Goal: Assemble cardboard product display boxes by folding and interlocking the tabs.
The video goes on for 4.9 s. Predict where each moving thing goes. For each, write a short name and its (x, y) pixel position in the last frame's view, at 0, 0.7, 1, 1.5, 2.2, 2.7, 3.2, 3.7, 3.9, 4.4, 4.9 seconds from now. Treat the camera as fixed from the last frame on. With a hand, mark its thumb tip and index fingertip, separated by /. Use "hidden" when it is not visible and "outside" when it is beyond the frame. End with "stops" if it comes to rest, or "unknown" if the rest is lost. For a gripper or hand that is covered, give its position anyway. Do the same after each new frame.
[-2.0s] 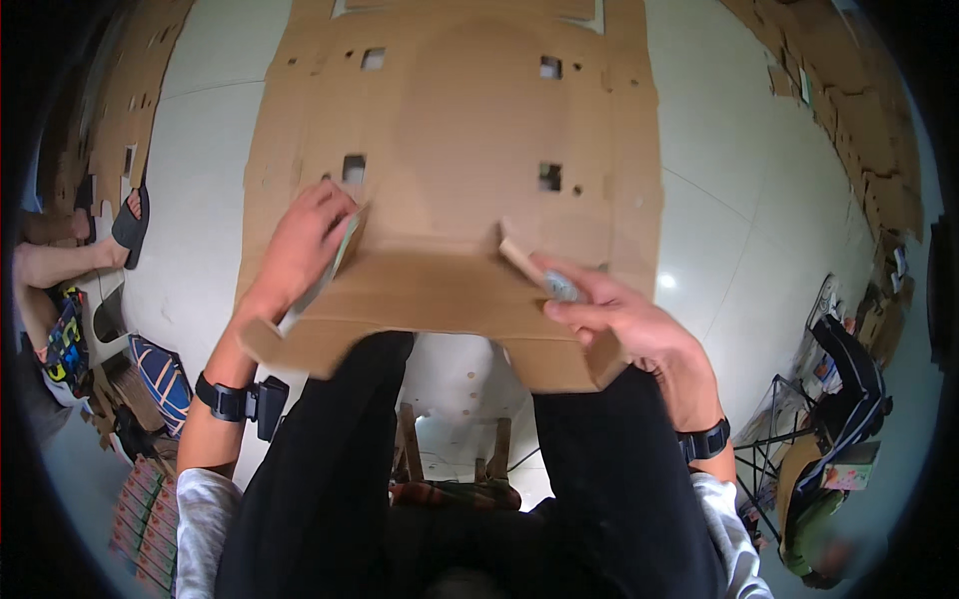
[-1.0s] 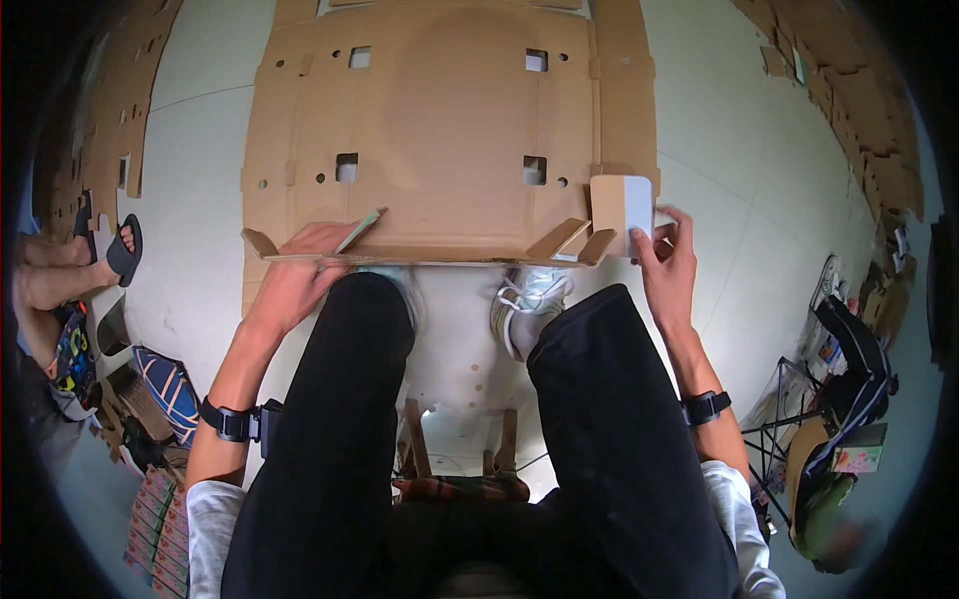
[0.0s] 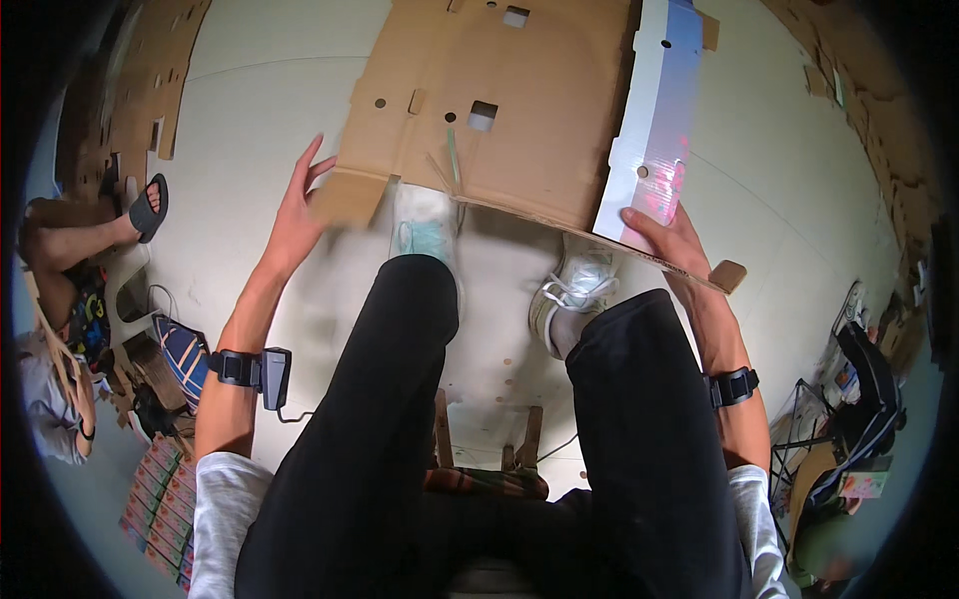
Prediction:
printed cardboard peach display box: (532, 112) (557, 122) (553, 97) (553, 83) (568, 78) (561, 75) outside outside outside outside outside
left hand: (345, 199)/(323, 136) (417, 277)/(490, 249) (454, 211)/(457, 172) (463, 171)/(450, 152) (467, 129)/(462, 102) (484, 134)/(453, 98) (450, 101)/(410, 21) outside unknown
right hand: (626, 211)/(639, 180) (617, 224)/(656, 161) (645, 196)/(653, 162) (670, 159)/(666, 142) (657, 145)/(660, 130) (634, 149)/(655, 124) (670, 108)/(706, 58) unknown

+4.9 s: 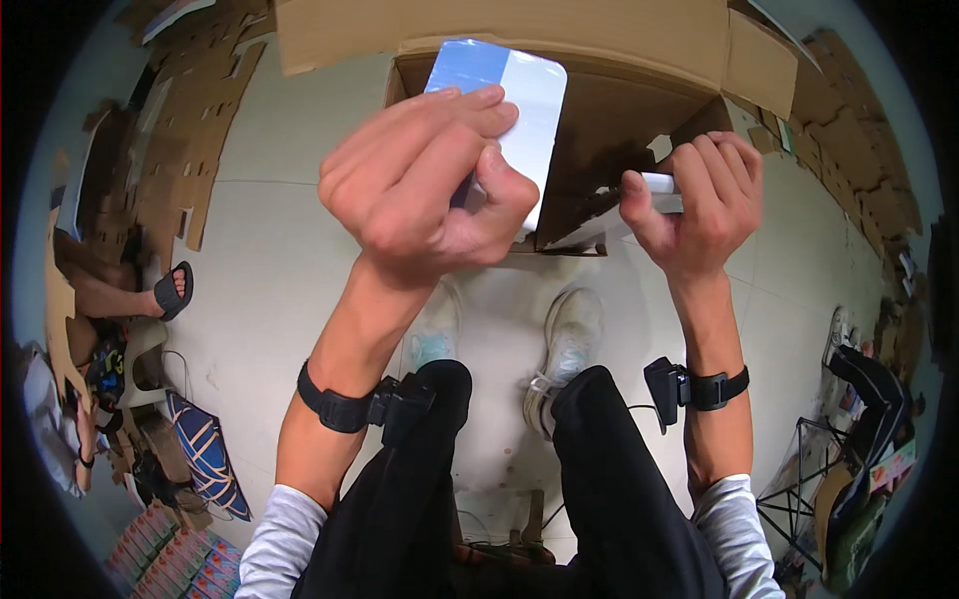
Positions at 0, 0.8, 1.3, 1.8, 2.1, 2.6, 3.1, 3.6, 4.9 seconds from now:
printed cardboard peach display box: (577, 142) (569, 127) (578, 138) (590, 172) (569, 196) (562, 195) (515, 272) stops
left hand: (486, 137)/(483, 135) (333, 43)/(352, 23) (335, 23)/(402, 5) (433, 23)/(471, 25) (489, 119)/(491, 81) (498, 187)/(501, 78) (436, 96)/(454, 104) (449, 166)/(452, 158) (446, 184)/(430, 178)
right hand: (616, 166)/(675, 178) (791, 125)/(765, 88) (720, 76)/(733, 53) (785, 133)/(756, 134) (740, 172)/(735, 148) (650, 297)/(743, 186) (614, 105)/(599, 125) (592, 154)/(584, 160) (588, 162)/(594, 191)

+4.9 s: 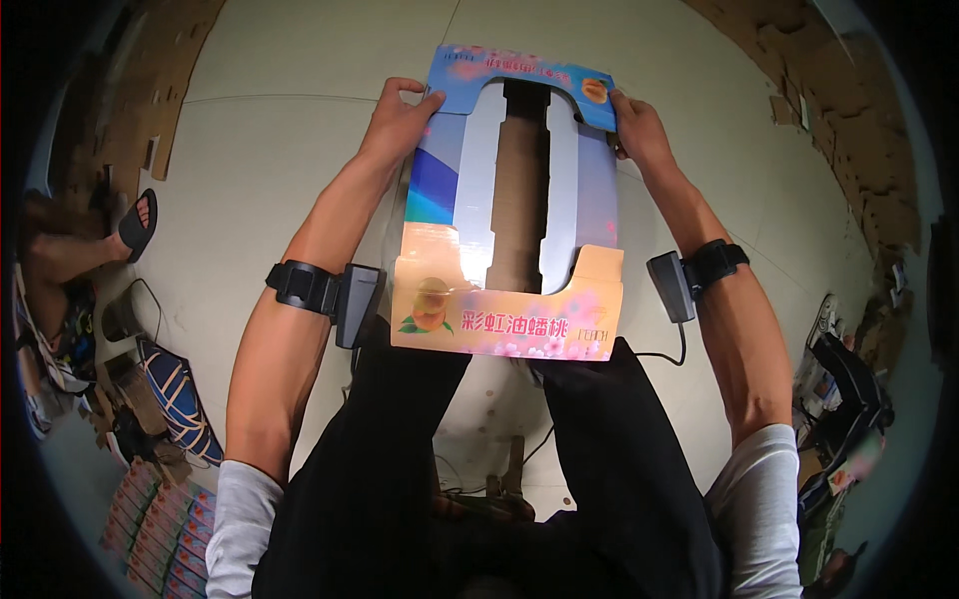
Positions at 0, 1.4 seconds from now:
printed cardboard peach display box: (515, 202) (758, 210)
left hand: (443, 92)/(424, 86) (392, 252)/(403, 222)
right hand: (606, 88)/(608, 120) (751, 292)/(757, 291)

